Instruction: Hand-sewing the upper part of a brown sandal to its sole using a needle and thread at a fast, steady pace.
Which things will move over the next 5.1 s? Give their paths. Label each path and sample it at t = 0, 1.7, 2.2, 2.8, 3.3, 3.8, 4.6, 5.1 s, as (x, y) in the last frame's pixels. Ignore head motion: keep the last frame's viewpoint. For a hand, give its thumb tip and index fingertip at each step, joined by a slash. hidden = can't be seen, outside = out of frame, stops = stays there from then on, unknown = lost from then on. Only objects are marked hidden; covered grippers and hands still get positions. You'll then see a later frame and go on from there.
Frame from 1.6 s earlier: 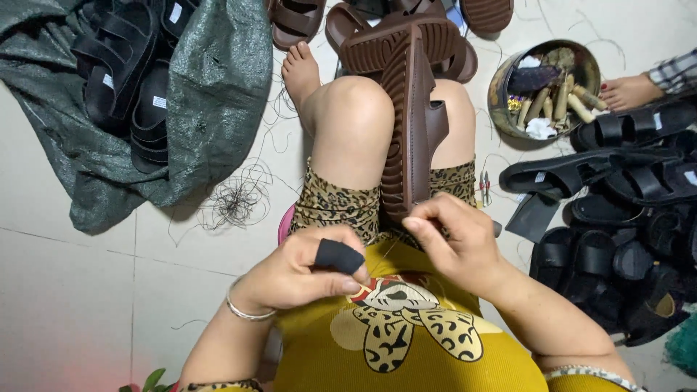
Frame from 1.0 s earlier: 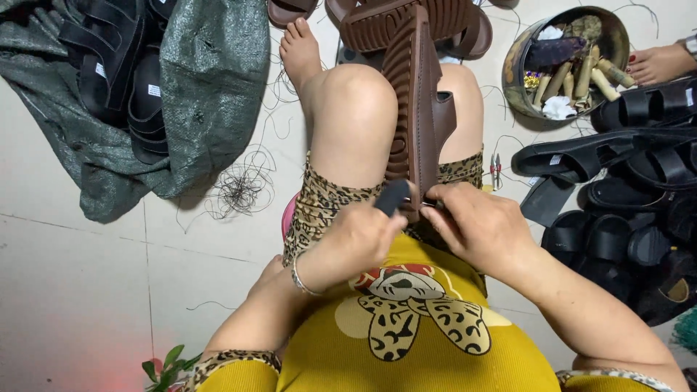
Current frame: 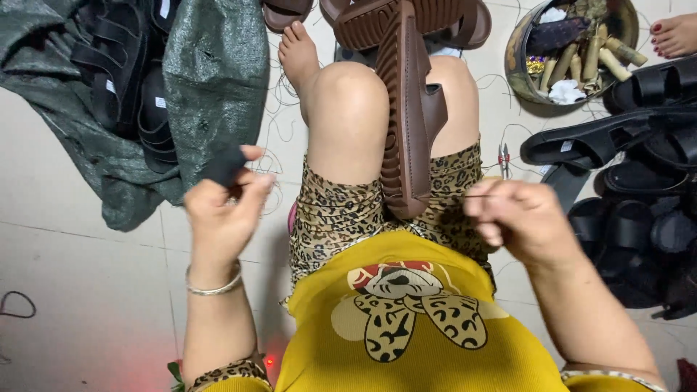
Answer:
sewing awl: hidden (624, 168) (449, 191) (415, 192) (418, 188) (452, 196) (448, 201) (446, 204)
dark sewing thread: (457, 196) hidden hidden hidden hidden (430, 189) (427, 196) (425, 200)
left hand: (266, 181)/(258, 155) (246, 139)/(227, 137) (407, 212)/(398, 140) (413, 211)/(398, 135) (387, 199)/(392, 198) (389, 191)/(391, 158) (388, 194)/(389, 174) (394, 195)/(394, 150)
right hand: (492, 205)/(490, 218) (617, 189)/(639, 153) (455, 209)/(430, 186) (420, 194)/(420, 177) (428, 197)/(421, 174) (468, 206)/(446, 181) (415, 190)/(407, 174) (475, 207)/(451, 186)

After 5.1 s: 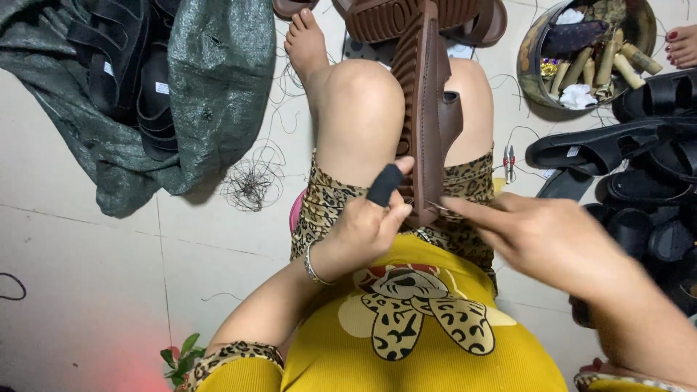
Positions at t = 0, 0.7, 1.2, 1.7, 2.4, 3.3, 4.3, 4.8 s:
sewing awl: (455, 215) (483, 218) (460, 228) hidden hidden (454, 200) (457, 224) (458, 237)
left hand: (401, 202)/(404, 156) (390, 196)/(396, 163) (388, 197)/(394, 167) (297, 156)/(286, 133) (389, 242)/(357, 252) (402, 222)/(408, 149) (405, 202)/(405, 194) (348, 173)/(346, 148)
right hand: (485, 220)/(461, 196) (453, 222)/(451, 218) (466, 227)/(458, 211) outside/(687, 155) (502, 200)/(468, 233) (464, 218)/(437, 195) (473, 210)/(451, 184) (469, 239)/(478, 240)

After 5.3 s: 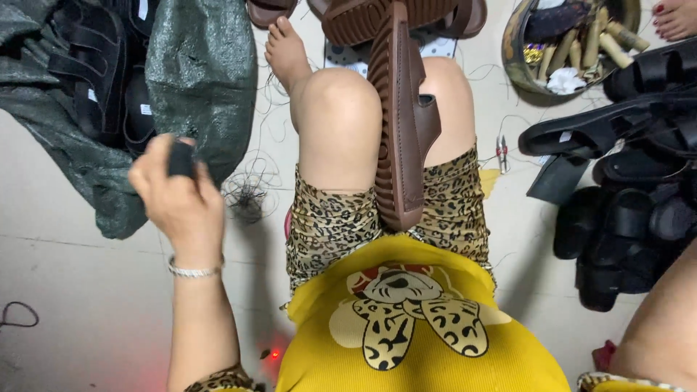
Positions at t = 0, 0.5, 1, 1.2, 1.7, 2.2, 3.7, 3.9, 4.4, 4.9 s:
brown sandal: (403, 118) (403, 118) (403, 118) (403, 118) (412, 113) stops
sewing awl: (456, 226) (460, 214) (553, 119) (521, 141) (448, 190) (434, 186) (501, 168) (464, 212) (547, 137) (446, 191)
dark sewing thread: (432, 210) (434, 206) (366, 191) (356, 191) (467, 147) (317, 180) (454, 157) (465, 154) (497, 145) hidden
left hand: (211, 154)/(193, 131) (402, 220)/(369, 215) (324, 231)/(333, 211) (344, 200)/(322, 153) (412, 217)/(395, 150) (377, 217)/(383, 207) (390, 229)/(368, 240) (414, 227)/(379, 217) (348, 243)/(333, 258) (395, 217)/(387, 142)
right hand: (622, 115)/(625, 100) (448, 217)/(440, 214) (538, 128)/(542, 91) (481, 195)/(455, 167) (458, 205)/(430, 176) (431, 193)/(427, 170) (490, 153)/(492, 132) (451, 214)/(443, 201) (536, 127)/(546, 110) (456, 207)/(429, 182)

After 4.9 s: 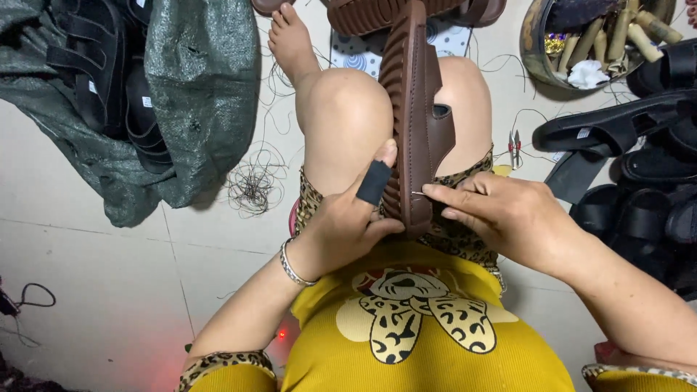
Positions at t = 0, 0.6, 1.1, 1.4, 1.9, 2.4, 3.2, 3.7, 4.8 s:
sewing awl: (449, 198) (417, 194) (432, 192) (545, 189) (509, 197) hidden hidden (482, 192) hidden
dark sewing thread: hidden hidden (313, 180) (375, 184) (364, 185) (363, 181) (358, 179) (336, 196) (342, 181)
left hand: (395, 224)/(389, 148) (412, 212)/(399, 151) (375, 203)/(374, 192) (367, 193)/(367, 176) (337, 184)/(328, 150) (342, 186)/(337, 156) (318, 170)/(324, 158) (391, 228)/(368, 240) (297, 186)/(288, 165)
right hand: (458, 215)/(431, 189) (427, 192)/(434, 182) (423, 198)/(425, 177) (428, 213)/(428, 210) (473, 235)/(468, 206) (449, 204)/(446, 191) (492, 167)/(482, 162) (458, 191)/(464, 151) (397, 209)/(425, 133)

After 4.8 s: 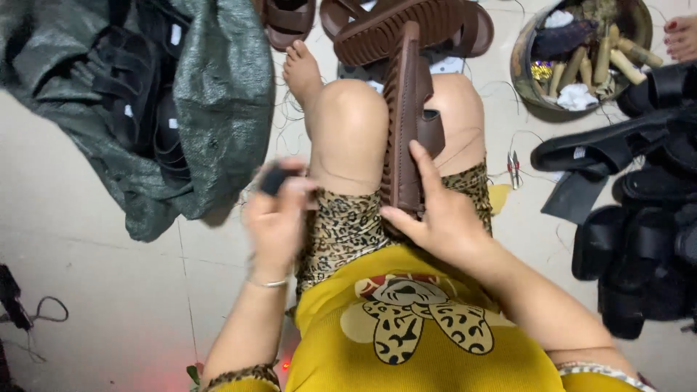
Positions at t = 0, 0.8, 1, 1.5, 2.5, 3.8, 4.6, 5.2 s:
brown sandal: (412, 125) (414, 189) (414, 189) (422, 188) (416, 179) stops
sewing awl: hidden (535, 219) (511, 225) (448, 240) hidden (511, 235) (487, 226) (461, 236)
dark sewing thread: (346, 180) (557, 171) hidden hidden hidden hidden (439, 220) (417, 242)
left hand: (306, 183)/(299, 164) (283, 199)/(280, 193) (288, 189)/(265, 161) (397, 265)/(397, 186) (396, 249)/(388, 254) unknown
right hand: (397, 211)/(422, 142) (519, 207)/(541, 171) (493, 235)/(478, 204) (462, 266)/(427, 237) (433, 247)/(424, 237) (498, 231)/(495, 209) (456, 224)/(455, 226) (431, 247)/(422, 249)

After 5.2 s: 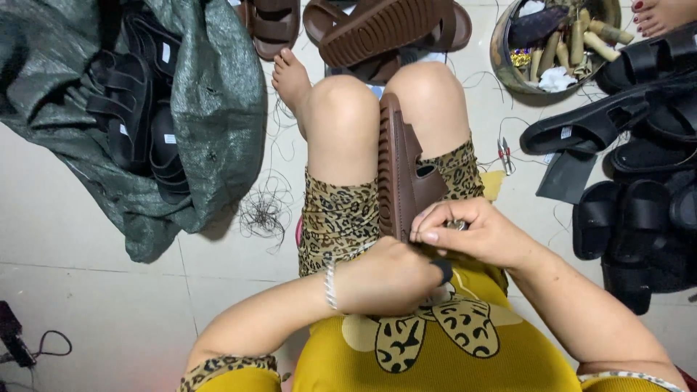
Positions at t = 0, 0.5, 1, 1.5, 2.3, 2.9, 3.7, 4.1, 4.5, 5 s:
sewing awl: (455, 224) (479, 210) (502, 197) (525, 183) (445, 225) (420, 220) (465, 234) (434, 232) hidden hidden
dark sewing thread: (412, 234) (387, 225) (361, 215) hidden hidden hidden (447, 253) (421, 232) (391, 205) (350, 168)
left hand: (435, 285)/(418, 290) (358, 225)/(352, 220) (349, 171)/(355, 158) (245, 148)/(248, 151) (398, 248)/(395, 178) (389, 251)/(378, 202) (315, 187)/(299, 158) (365, 223)/(369, 204) (346, 249)/(322, 263) (303, 107)/(304, 94)
right hand: (426, 238)/(418, 241) (597, 119)/(594, 125) (451, 269)/(449, 265) (503, 173)/(505, 149) (450, 252)/(425, 214) (420, 227)/(411, 202) (446, 246)/(440, 252) (440, 232)/(435, 212) (620, 129)/(619, 132) (459, 265)/(455, 259)

